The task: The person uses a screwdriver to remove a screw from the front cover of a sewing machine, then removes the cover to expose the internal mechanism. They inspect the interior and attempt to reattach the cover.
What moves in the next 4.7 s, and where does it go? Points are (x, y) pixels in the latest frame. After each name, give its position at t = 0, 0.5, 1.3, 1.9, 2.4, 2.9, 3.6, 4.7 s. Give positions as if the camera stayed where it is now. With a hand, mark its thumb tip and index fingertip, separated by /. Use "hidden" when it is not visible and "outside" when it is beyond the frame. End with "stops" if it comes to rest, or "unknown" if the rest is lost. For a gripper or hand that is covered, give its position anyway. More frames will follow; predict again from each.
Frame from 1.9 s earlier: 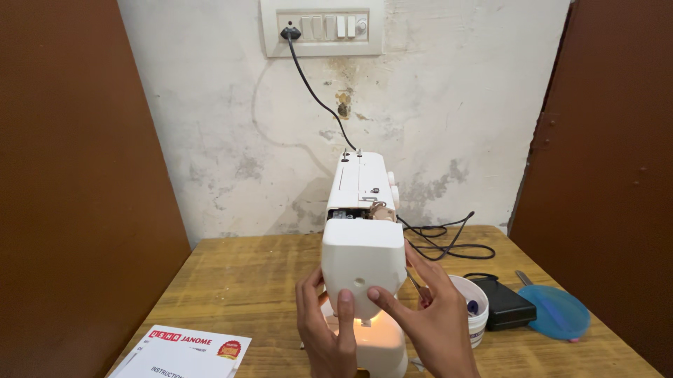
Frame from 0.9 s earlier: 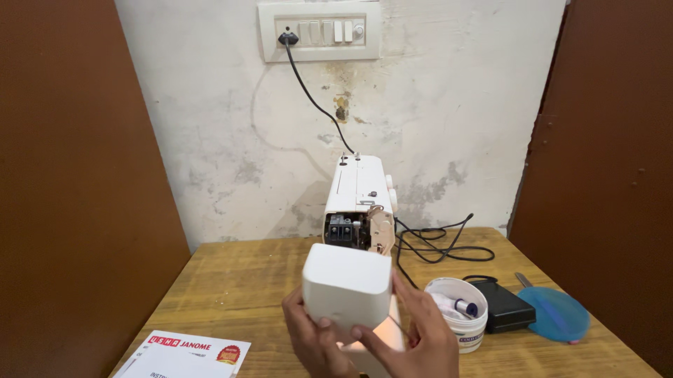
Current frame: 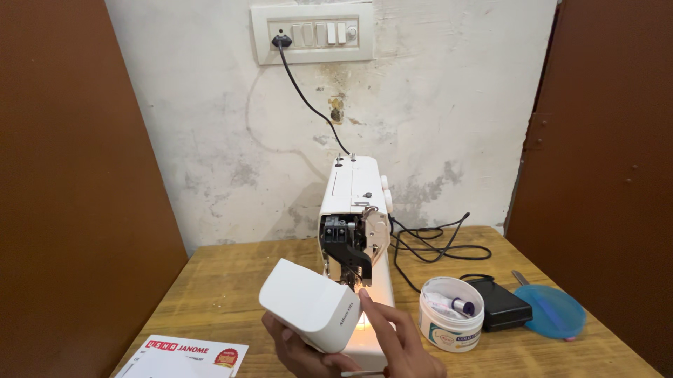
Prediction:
white sewing machine cover: (310, 306) (322, 313) (339, 296) (351, 278) (351, 271) stops
small screwdriver: hidden hidden (397, 355) (412, 309) (408, 299) stops
left hand: (287, 331)/(287, 293) (294, 323)/(296, 291) (305, 313)/(304, 292) (331, 297)/(315, 276) (331, 293)/(312, 267) (337, 291)/(313, 268) (376, 305)/(308, 274) (382, 300)/(312, 275)
right hand: (327, 361)/(363, 290) (341, 366)/(384, 316) (359, 346)/(396, 299) (369, 310)/(398, 256) (370, 299)/(396, 250) (370, 294)/(397, 248) (369, 295)/(396, 248) (376, 295)/(400, 247)

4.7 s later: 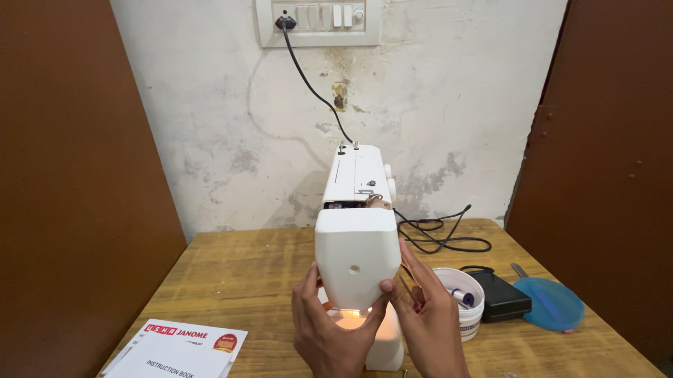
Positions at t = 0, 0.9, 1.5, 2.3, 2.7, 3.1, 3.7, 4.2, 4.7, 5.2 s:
right hand: (381, 284)/(405, 236) (385, 281)/(408, 245) (384, 283)/(407, 234) (380, 275)/(407, 234) (379, 279)/(405, 232) (382, 285)/(407, 237) (376, 285)/(405, 237) (377, 280)/(403, 236) (383, 272)/(405, 233) (386, 271)/(401, 236)

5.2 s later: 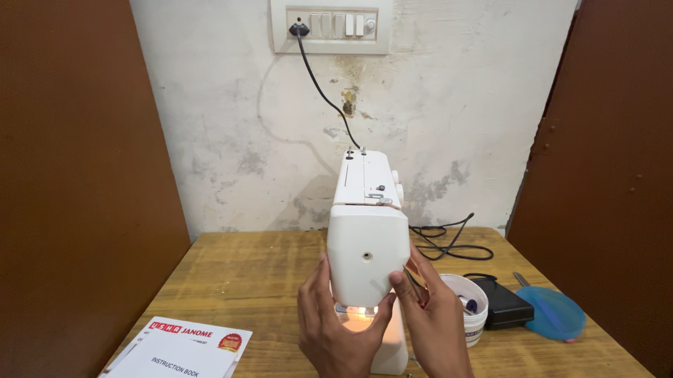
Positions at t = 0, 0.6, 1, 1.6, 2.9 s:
white sewing machine cover: (368, 253) (368, 253) (365, 253) (365, 256) (342, 274)
small screwdriver: (416, 286) (415, 286) (412, 285) (409, 292) (435, 276)
left hand: (389, 294)/(325, 256) (388, 293)/(324, 255) (388, 290)/(323, 256) (387, 291)/(323, 258) (376, 312)/(307, 262)
right hand: (394, 273)/(409, 239) (393, 271)/(409, 241) (388, 269)/(410, 237) (384, 273)/(408, 240) (407, 275)/(407, 257)

